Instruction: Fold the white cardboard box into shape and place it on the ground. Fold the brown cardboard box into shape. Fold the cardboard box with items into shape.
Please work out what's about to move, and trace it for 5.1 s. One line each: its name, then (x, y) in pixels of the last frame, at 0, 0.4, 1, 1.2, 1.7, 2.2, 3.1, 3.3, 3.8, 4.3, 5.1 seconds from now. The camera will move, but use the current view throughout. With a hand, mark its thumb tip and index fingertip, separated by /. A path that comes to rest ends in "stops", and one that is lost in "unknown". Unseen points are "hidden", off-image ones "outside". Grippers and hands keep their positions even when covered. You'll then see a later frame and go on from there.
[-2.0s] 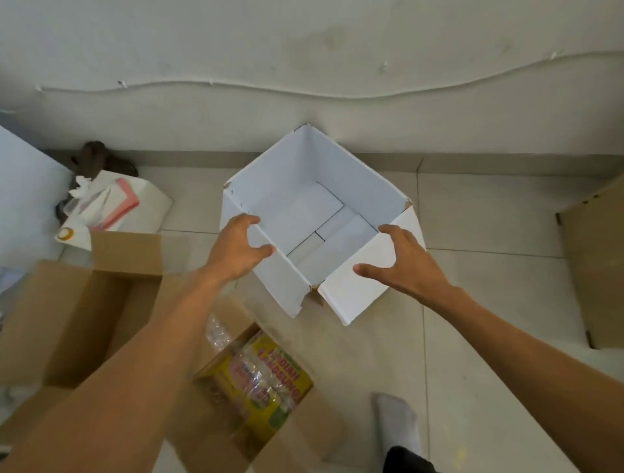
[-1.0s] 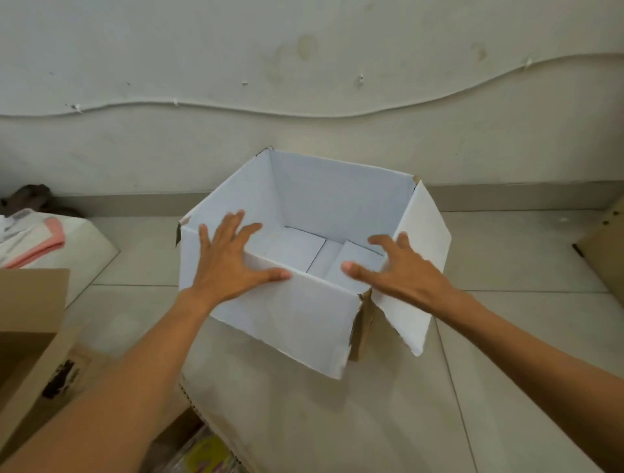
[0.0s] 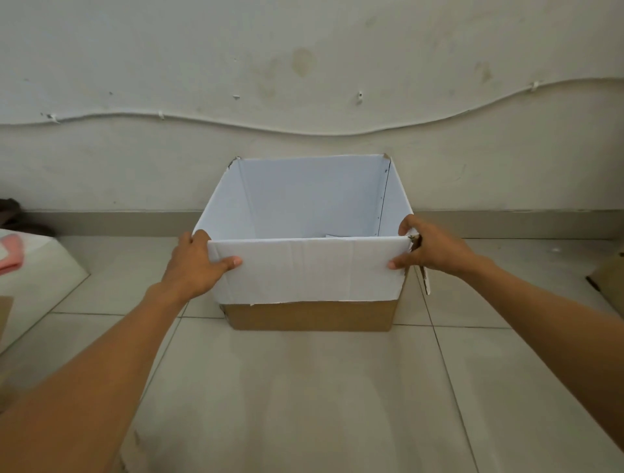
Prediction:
plain brown cardboard box: outside outside outside outside outside outside outside outside outside outside (1, 372)
left hand: (238, 258)/(209, 245) (237, 259)/(198, 217) (59, 320)/(38, 294) outside outside outside outside outside outside outside outside
right hand: (387, 269)/(401, 239) (378, 268)/(407, 197) (136, 332)/(157, 272) outside/(40, 360) outside outside outside outside outside (27, 454)/(30, 394) outside/(6, 393)

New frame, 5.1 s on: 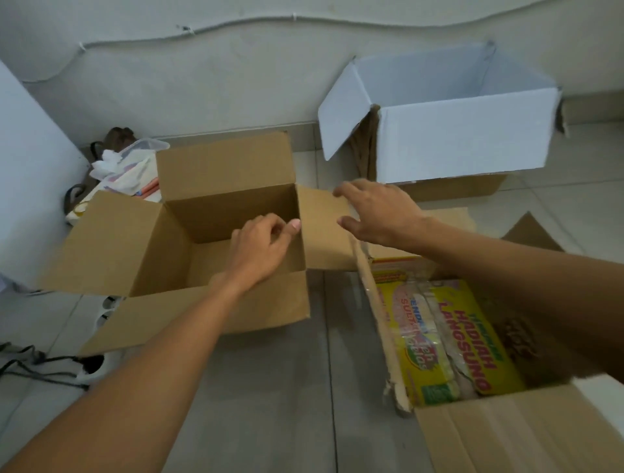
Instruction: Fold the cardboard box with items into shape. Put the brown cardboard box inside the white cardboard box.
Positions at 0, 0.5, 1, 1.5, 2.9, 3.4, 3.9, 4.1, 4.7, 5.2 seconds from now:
plain brown cardboard box: (210, 244) (210, 244) (210, 244) (210, 244) (210, 244) (210, 244) (210, 244) (232, 237) (224, 231) (230, 100)
cardboard box with yellow printed interior: (463, 336) (463, 338) (501, 310) (487, 316) (480, 315) stops
left hand: (299, 220)/(290, 233) (394, 241)/(375, 232) (430, 286)/(406, 284) (427, 289)/(405, 301) (449, 318)/(426, 345) (337, 196)/(316, 219) (138, 268)/(75, 253) (121, 267)/(47, 271) (75, 220)/(63, 237) outside
right hand: (336, 218)/(334, 190) (538, 269)/(560, 244) (522, 222)/(528, 195) (565, 330)/(599, 330) (568, 305)/(577, 278) (420, 192)/(432, 195) (330, 225)/(356, 200) (327, 222)/(358, 201) (310, 196)/(318, 194) outside

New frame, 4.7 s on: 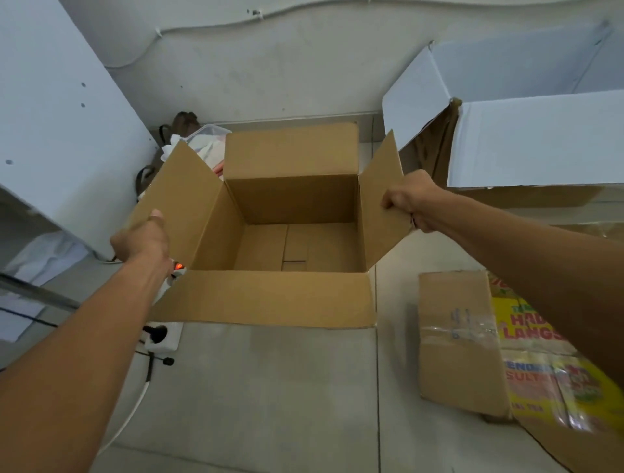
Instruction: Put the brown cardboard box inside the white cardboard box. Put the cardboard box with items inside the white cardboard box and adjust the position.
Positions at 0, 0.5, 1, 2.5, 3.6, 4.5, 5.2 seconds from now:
plain brown cardboard box: (283, 224) (314, 99) outside (515, 83) (528, 80) hidden (532, 66)
cardboard box with yellow printed interior: (536, 346) (536, 346) (536, 346) (536, 346) (536, 346) (557, 349) (610, 328)
left hand: (157, 206)/(145, 220) outside outside (456, 65)/(456, 59) (499, 63)/(480, 66) (504, 363)/(458, 337) (516, 319)/(514, 322)
right hand: (381, 201)/(390, 199) outside outside outside outside outside outside

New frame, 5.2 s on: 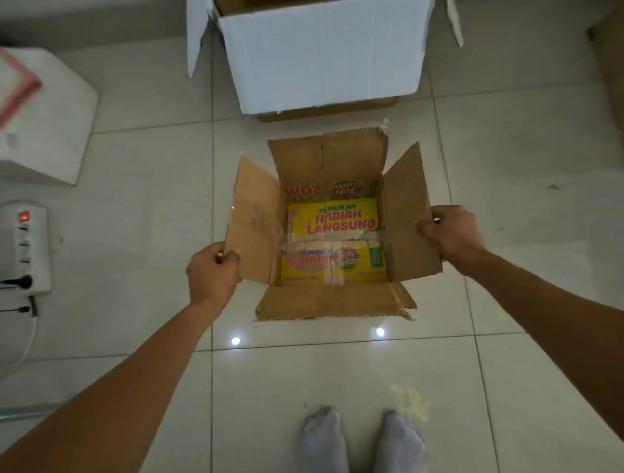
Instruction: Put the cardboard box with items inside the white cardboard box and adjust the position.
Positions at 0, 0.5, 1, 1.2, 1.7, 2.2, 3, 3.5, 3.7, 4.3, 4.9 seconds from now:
white cardboard box: (324, 54) (324, 54) (324, 54) (324, 54) (324, 54) (324, 54) (324, 54) (324, 54) (318, 6) (320, 25) (320, 25)
plain brown cardboard box: (268, 5) (268, 5) (268, 5) (268, 5) (268, 5) (268, 5) (268, 5) (268, 5) outside outside outside
cardboard box with yellow printed interior: (331, 234) (354, 63) outside outside outside outside outside outside outside outside outside
left hand: (236, 249)/(239, 250) (176, 102)/(176, 130) outside outside outside outside outside outside/(312, 7) (315, 29)/(310, 34) (272, 45)/(271, 20) outside/(312, 35)
right hand: (420, 220)/(416, 216) (528, 3)/(522, 41) outside outside outside outside outside outside/(347, 16) outside/(345, 26) (372, 28)/(366, 8) outside

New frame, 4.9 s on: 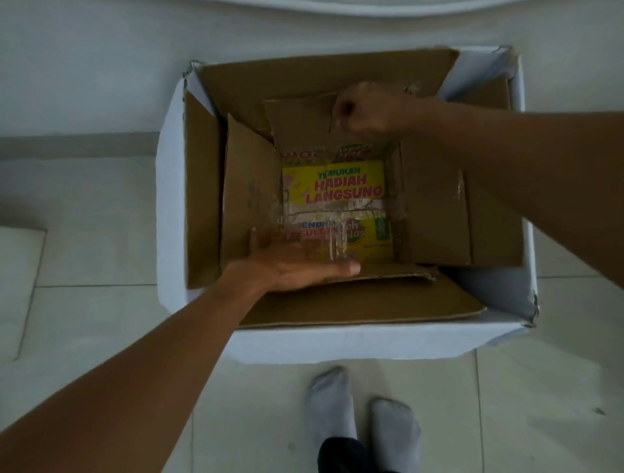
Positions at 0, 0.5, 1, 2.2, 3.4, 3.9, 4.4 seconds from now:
white cardboard box: (346, 234) (346, 234) (346, 234) (396, 292) outside outside outside
plain brown cardboard box: (346, 187) (346, 187) (346, 187) (409, 248) outside outside outside
cardboard box with yellow printed interior: (336, 195) (336, 199) (342, 204) (417, 277) outside outside outside
left hand: (355, 265)/(331, 244) (326, 263)/(289, 213) (282, 263)/(266, 199) (255, 333)/(240, 325) outside/(591, 383) outside outside
right hand: (342, 124)/(334, 121) (372, 228)/(366, 194) (440, 237)/(430, 198) (582, 318)/(573, 303) outside outside outside

